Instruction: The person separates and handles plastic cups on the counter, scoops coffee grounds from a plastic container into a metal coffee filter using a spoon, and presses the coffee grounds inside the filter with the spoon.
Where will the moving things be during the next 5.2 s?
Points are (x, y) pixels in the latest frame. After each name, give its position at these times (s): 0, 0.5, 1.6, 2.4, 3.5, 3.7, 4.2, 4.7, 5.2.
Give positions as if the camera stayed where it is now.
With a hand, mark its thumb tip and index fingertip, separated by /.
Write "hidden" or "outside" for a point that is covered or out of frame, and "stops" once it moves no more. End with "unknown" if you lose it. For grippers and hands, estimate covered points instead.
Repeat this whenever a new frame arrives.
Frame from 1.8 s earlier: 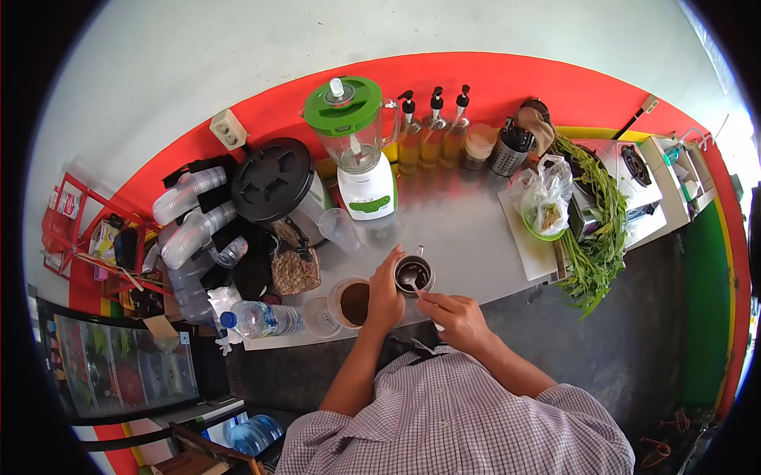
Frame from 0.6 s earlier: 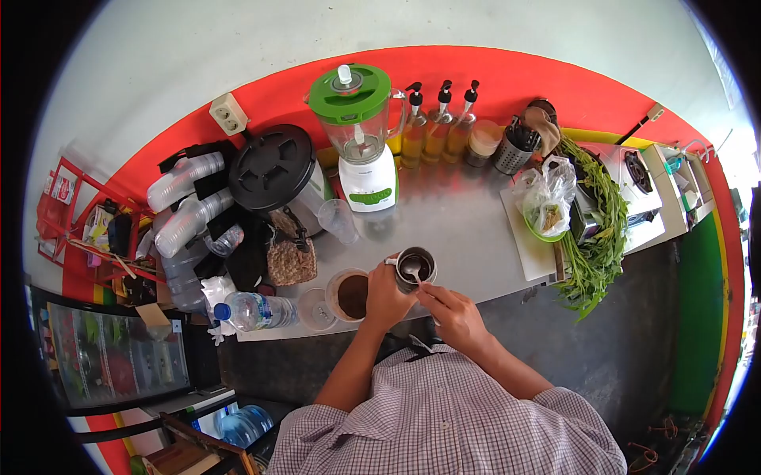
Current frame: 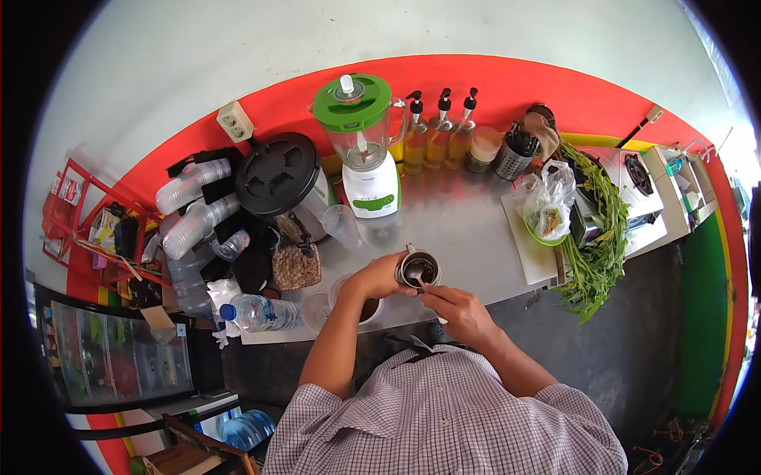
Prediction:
metal coffee filter: (419, 270) (419, 270) (424, 283) stops
metal spoon: (423, 286) (428, 285) (434, 275) (439, 256) (448, 259) (437, 260) (445, 262) (446, 265) (443, 269)
left hand: (416, 296)/(421, 257) (412, 298)/(429, 259) (432, 303)/(421, 267) (429, 307)/(420, 267) stops
right hand: (441, 313)/(423, 297) (444, 312)/(431, 298) (436, 285)/(431, 273) (429, 246)/(433, 262) (447, 243)/(445, 263) (429, 255)/(435, 267) (440, 255)/(440, 273) stops

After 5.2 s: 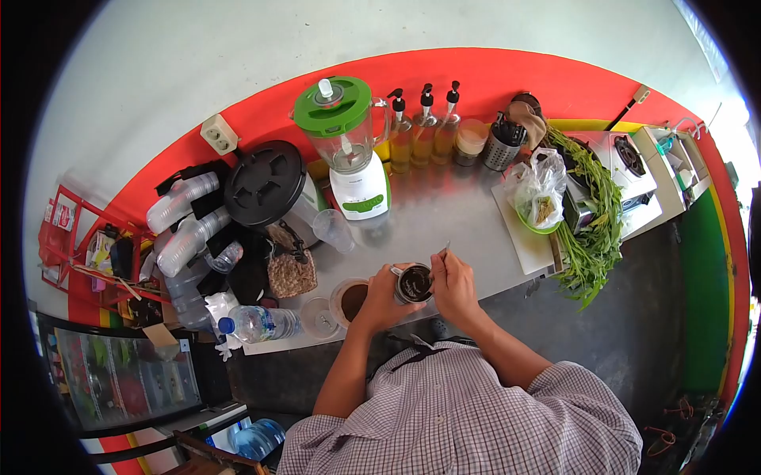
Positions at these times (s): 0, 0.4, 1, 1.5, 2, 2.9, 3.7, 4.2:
metal coffee filter: (414, 284) (414, 283) (410, 282) (410, 280) (413, 275) (406, 268) stops
metal spoon: (436, 266) (434, 269) (426, 262) (423, 257) (437, 276) (416, 290) (422, 292) (426, 286)
left hand: (420, 306)/(412, 268) (423, 305)/(414, 267) (423, 304)/(415, 265) (422, 302)/(414, 263) (422, 297)/(408, 261) (406, 294)/(407, 253) (415, 294)/(406, 258) (416, 291)/(401, 260)
right hand: (431, 256)/(435, 270) (430, 259)/(435, 269) (418, 260)/(427, 265) (414, 261)/(424, 266) (435, 277)/(433, 275) (429, 313)/(413, 296) (429, 314)/(418, 298) (433, 304)/(421, 289)

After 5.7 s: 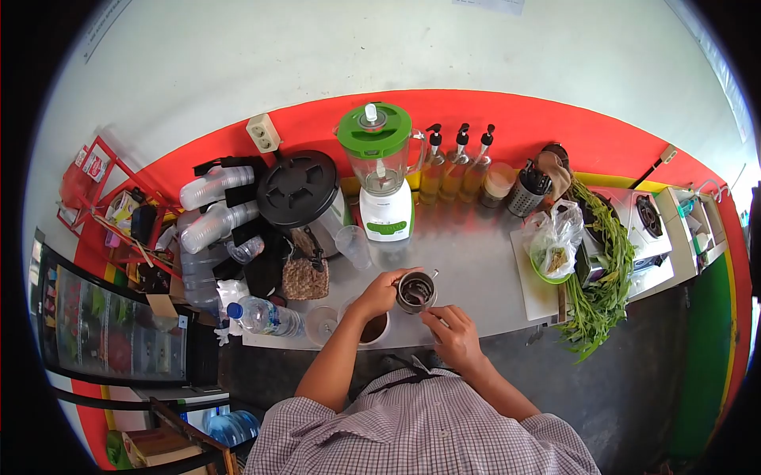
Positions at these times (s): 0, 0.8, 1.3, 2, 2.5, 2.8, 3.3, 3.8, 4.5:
metal coffee filter: (415, 291) (417, 293) (420, 306) (423, 312) (424, 312) (424, 309) (420, 305) stops
metal spoon: (427, 308) (430, 308) (445, 311) (449, 313) (450, 313) (446, 317) (441, 311) stops
left hand: (402, 290)/(422, 269) (409, 286)/(427, 280) (408, 300)/(430, 290) (409, 305)/(434, 296) (412, 304)/(435, 297) (412, 301)/(434, 294) (411, 295)/(428, 291) stops
right hand: (435, 328)/(424, 313) (437, 326)/(428, 316) (447, 310)/(445, 308) (453, 311)/(451, 310) (453, 314)/(453, 310) (447, 317)/(447, 314) (438, 314)/(440, 309) stops

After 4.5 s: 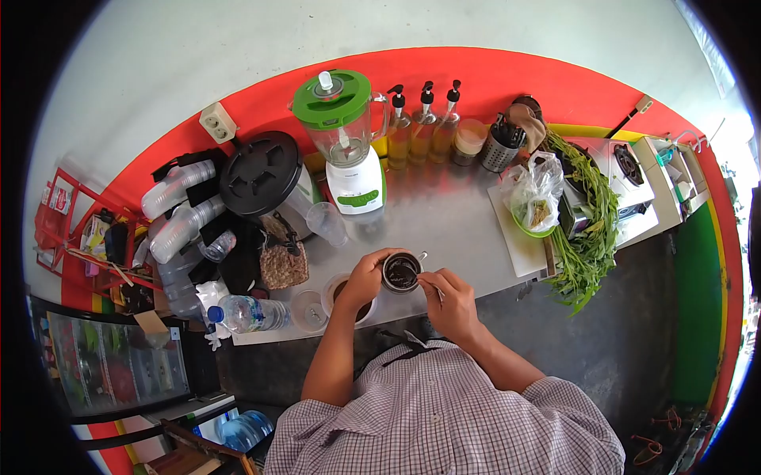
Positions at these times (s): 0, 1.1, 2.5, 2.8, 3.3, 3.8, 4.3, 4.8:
metal spoon: (421, 278) (413, 270) (344, 294) (344, 294) (344, 286) (347, 280) (383, 256) (417, 272)
left hand: (390, 264)/(406, 255) (349, 264)/(355, 245) (355, 328)/(319, 287) (355, 328)/(319, 287) (356, 328)/(320, 287) (356, 326)/(320, 286) (353, 324)/(318, 286) (409, 290)/(372, 236)
right hand: (419, 282)/(420, 277) (418, 272)/(413, 267) (338, 290)/(341, 289) (338, 290)/(341, 288) (341, 278)/(344, 279) (346, 271)/(347, 274) (396, 242)/(391, 244) (420, 274)/(413, 266)

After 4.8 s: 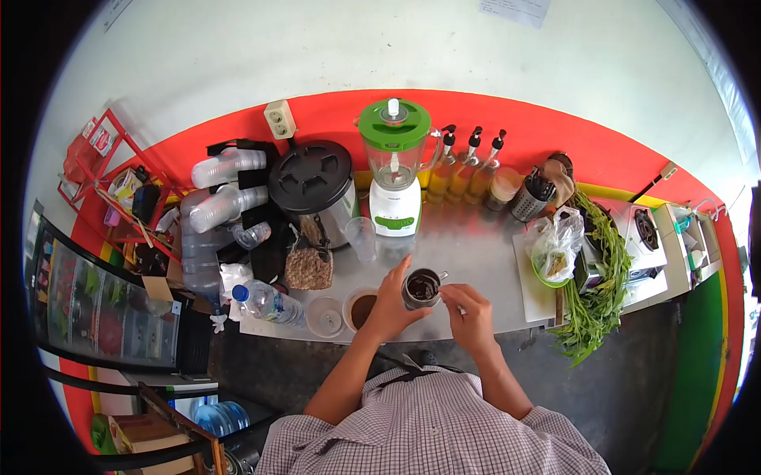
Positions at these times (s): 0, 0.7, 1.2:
metal coffee filter: (421, 289) (430, 297) (431, 303)
left hand: (430, 311)/(407, 256) (443, 314)/(431, 280) (442, 318)/(433, 285)
right hand: (445, 297)/(441, 288) (459, 287)/(457, 289) (460, 296)/(458, 294)

